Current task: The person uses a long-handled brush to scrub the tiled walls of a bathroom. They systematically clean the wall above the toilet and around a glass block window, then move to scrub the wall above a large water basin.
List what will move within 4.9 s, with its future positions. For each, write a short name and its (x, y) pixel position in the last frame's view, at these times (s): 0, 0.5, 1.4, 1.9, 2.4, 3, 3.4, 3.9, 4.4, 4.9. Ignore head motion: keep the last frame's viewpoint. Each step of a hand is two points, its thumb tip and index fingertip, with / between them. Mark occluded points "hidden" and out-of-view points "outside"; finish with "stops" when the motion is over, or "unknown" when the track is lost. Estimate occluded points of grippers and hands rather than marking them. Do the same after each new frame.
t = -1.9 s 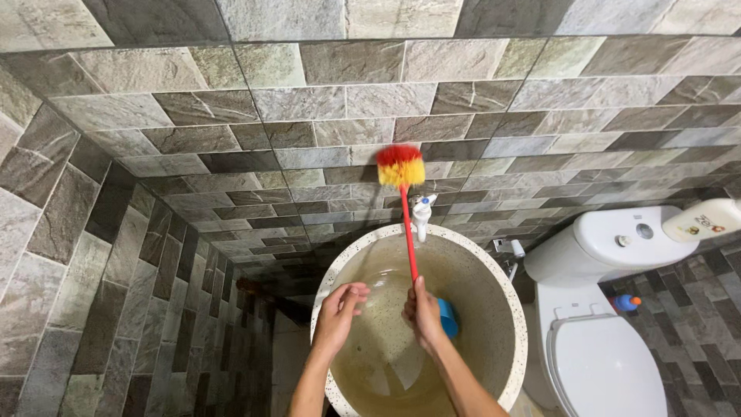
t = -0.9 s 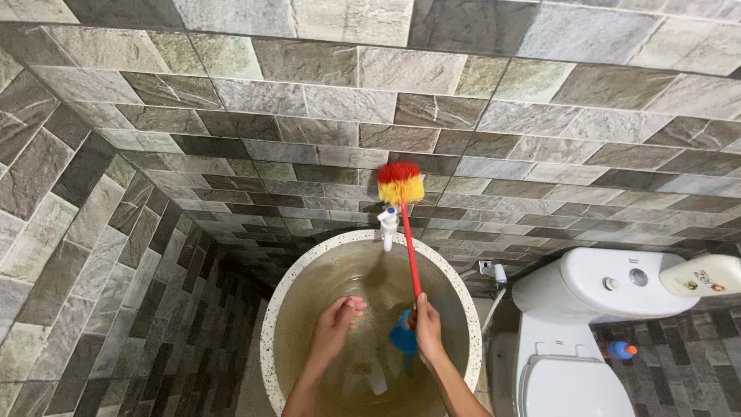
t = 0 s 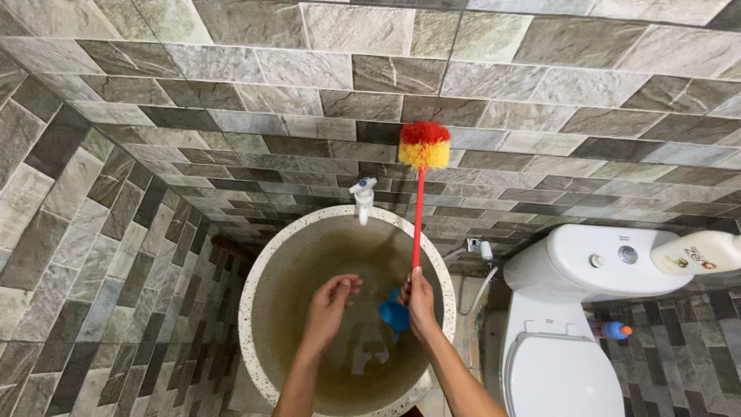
red long-handled brush with red and yellow bristles: (419, 203) (439, 109) (465, 121) (416, 202) (448, 122) (481, 184) (537, 141) (489, 204) (549, 153) (527, 202)
left hand: (346, 283)/(357, 280) (346, 281)/(356, 277) (355, 280)/(366, 277) (356, 280)/(369, 278) (353, 278)/(365, 276) (381, 282)/(393, 280) (420, 273)/(430, 271) (442, 277)/(450, 273) (466, 277)/(472, 272) (495, 283)/(498, 279)
right hand: (418, 267)/(409, 285) (435, 200)/(421, 219) (461, 224)/(442, 240) (426, 286)/(410, 294) (426, 228)/(418, 236) (466, 259)/(449, 283) (524, 221)/(508, 247) (502, 266)/(497, 290) (552, 221)/(539, 251) (538, 260)/(533, 287)

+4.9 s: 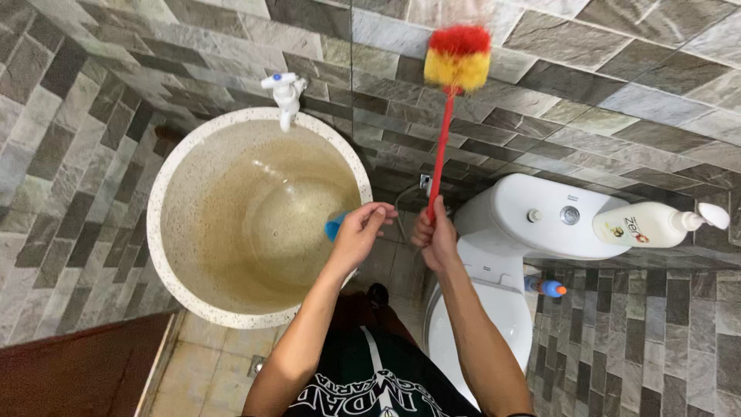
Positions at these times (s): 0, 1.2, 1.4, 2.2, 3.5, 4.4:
red long-handled brush with red and yellow bristles: (445, 132) (592, 100) (569, 91) (651, 111) (673, 128) outside
left hand: (382, 209)/(393, 208) (380, 219)/(394, 221) (379, 221)/(391, 224) (406, 231)/(418, 232) (476, 250)/(483, 251) (490, 261)/(497, 259)
right hand: (442, 196)/(431, 223) (515, 187)/(480, 212) (496, 186)/(468, 212) (568, 197)/(532, 225) (613, 220)/(583, 245) (663, 227)/(635, 231)

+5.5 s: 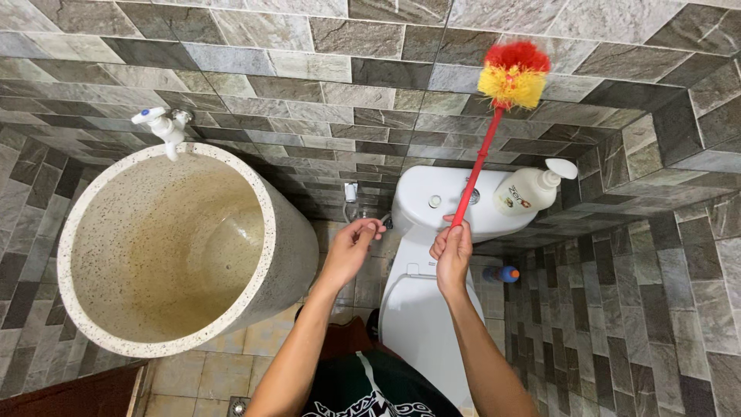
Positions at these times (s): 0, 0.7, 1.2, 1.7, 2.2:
red long-handled brush with red and yellow bristles: (485, 148) (510, 188) (483, 192) (340, 195) (222, 244)
small round white cap: (435, 202) (440, 197) (437, 199) (296, 230) (159, 288)
left hand: (372, 226)/(382, 226) (437, 211)/(434, 195) (440, 209)/(436, 196) (308, 234)/(300, 223) (180, 287)/(173, 282)
right hand: (459, 224)/(445, 220) (474, 243)/(481, 241) (462, 250)/(466, 247) (361, 253)/(359, 252) (270, 261)/(271, 260)

